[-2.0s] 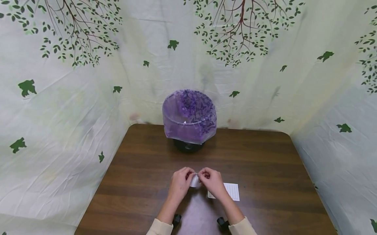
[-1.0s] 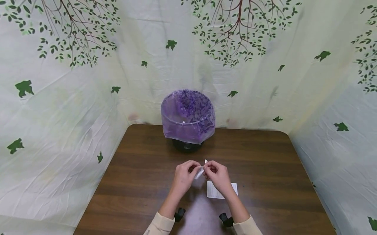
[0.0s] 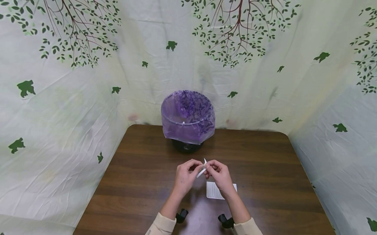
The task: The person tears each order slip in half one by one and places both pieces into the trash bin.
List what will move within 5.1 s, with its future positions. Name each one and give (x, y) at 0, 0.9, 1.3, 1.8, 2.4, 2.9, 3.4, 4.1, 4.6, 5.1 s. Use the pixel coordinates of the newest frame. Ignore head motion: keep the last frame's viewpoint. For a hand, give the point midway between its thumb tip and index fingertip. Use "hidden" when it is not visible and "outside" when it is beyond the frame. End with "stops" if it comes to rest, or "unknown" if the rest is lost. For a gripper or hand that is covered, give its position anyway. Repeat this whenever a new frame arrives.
white paper order slip: (202, 170) (203, 169) (203, 169) (203, 166) (205, 163) (205, 162) (206, 162) (210, 160) (215, 159) (216, 157)
left hand: (198, 165) (199, 164) (199, 163) (198, 161) (195, 159) (195, 159) (195, 160) (194, 160) (191, 160) (186, 157)
right hand: (200, 166) (200, 165) (201, 164) (202, 161) (204, 160) (205, 159) (206, 159) (214, 157) (216, 157) (216, 154)

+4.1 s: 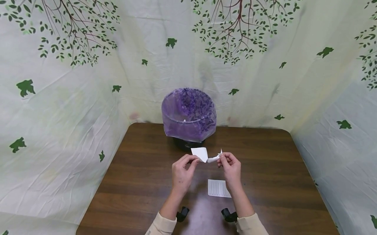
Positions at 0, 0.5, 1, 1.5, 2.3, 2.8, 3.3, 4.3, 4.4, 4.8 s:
white paper order slip: (211, 159) (216, 157) (217, 155) (212, 137) (198, 114) (197, 115) hidden hidden hidden hidden
torn half of white order slip: hidden (197, 154) (192, 151) (182, 133) (178, 111) (182, 115) (186, 119) hidden hidden hidden
left hand: (195, 159) (191, 159) (186, 155) (177, 138) (174, 113) (177, 112) (177, 113) (187, 133) (188, 136) (195, 149)
right hand: (215, 155) (217, 155) (217, 152) (212, 134) (197, 109) (192, 112) (191, 112) (215, 131) (217, 134) (220, 149)

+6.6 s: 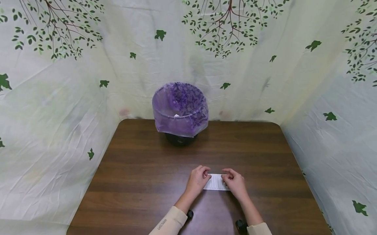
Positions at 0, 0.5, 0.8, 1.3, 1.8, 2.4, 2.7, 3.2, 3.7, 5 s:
white paper order slip: (216, 182) (217, 182) (216, 182) (216, 182) (215, 183) (213, 181) (210, 180) (208, 176) (204, 169) (201, 165)
left hand: (205, 173) (207, 176) (207, 177) (207, 177) (209, 177) (205, 174) (203, 172) (202, 168) (199, 160) (196, 158)
right hand: (216, 173) (215, 175) (214, 175) (214, 177) (213, 178) (208, 174) (206, 174) (204, 169) (201, 162) (199, 158)

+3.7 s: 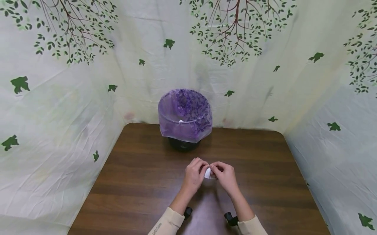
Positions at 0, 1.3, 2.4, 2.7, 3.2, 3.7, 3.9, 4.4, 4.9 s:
white paper order slip: (209, 173) (205, 169) (209, 167) (212, 166) (218, 166) (217, 159) (213, 152) (204, 131) (198, 119)
torn half of white order slip: hidden hidden hidden hidden (201, 167) (195, 162) (191, 154) (182, 131) (180, 118)
left hand: (203, 165) (200, 163) (198, 161) (197, 161) (196, 161) (190, 156) (185, 148) (176, 126) (173, 113)
right hand: (204, 167) (202, 163) (208, 161) (211, 161) (217, 160) (217, 155) (213, 147) (204, 125) (197, 112)

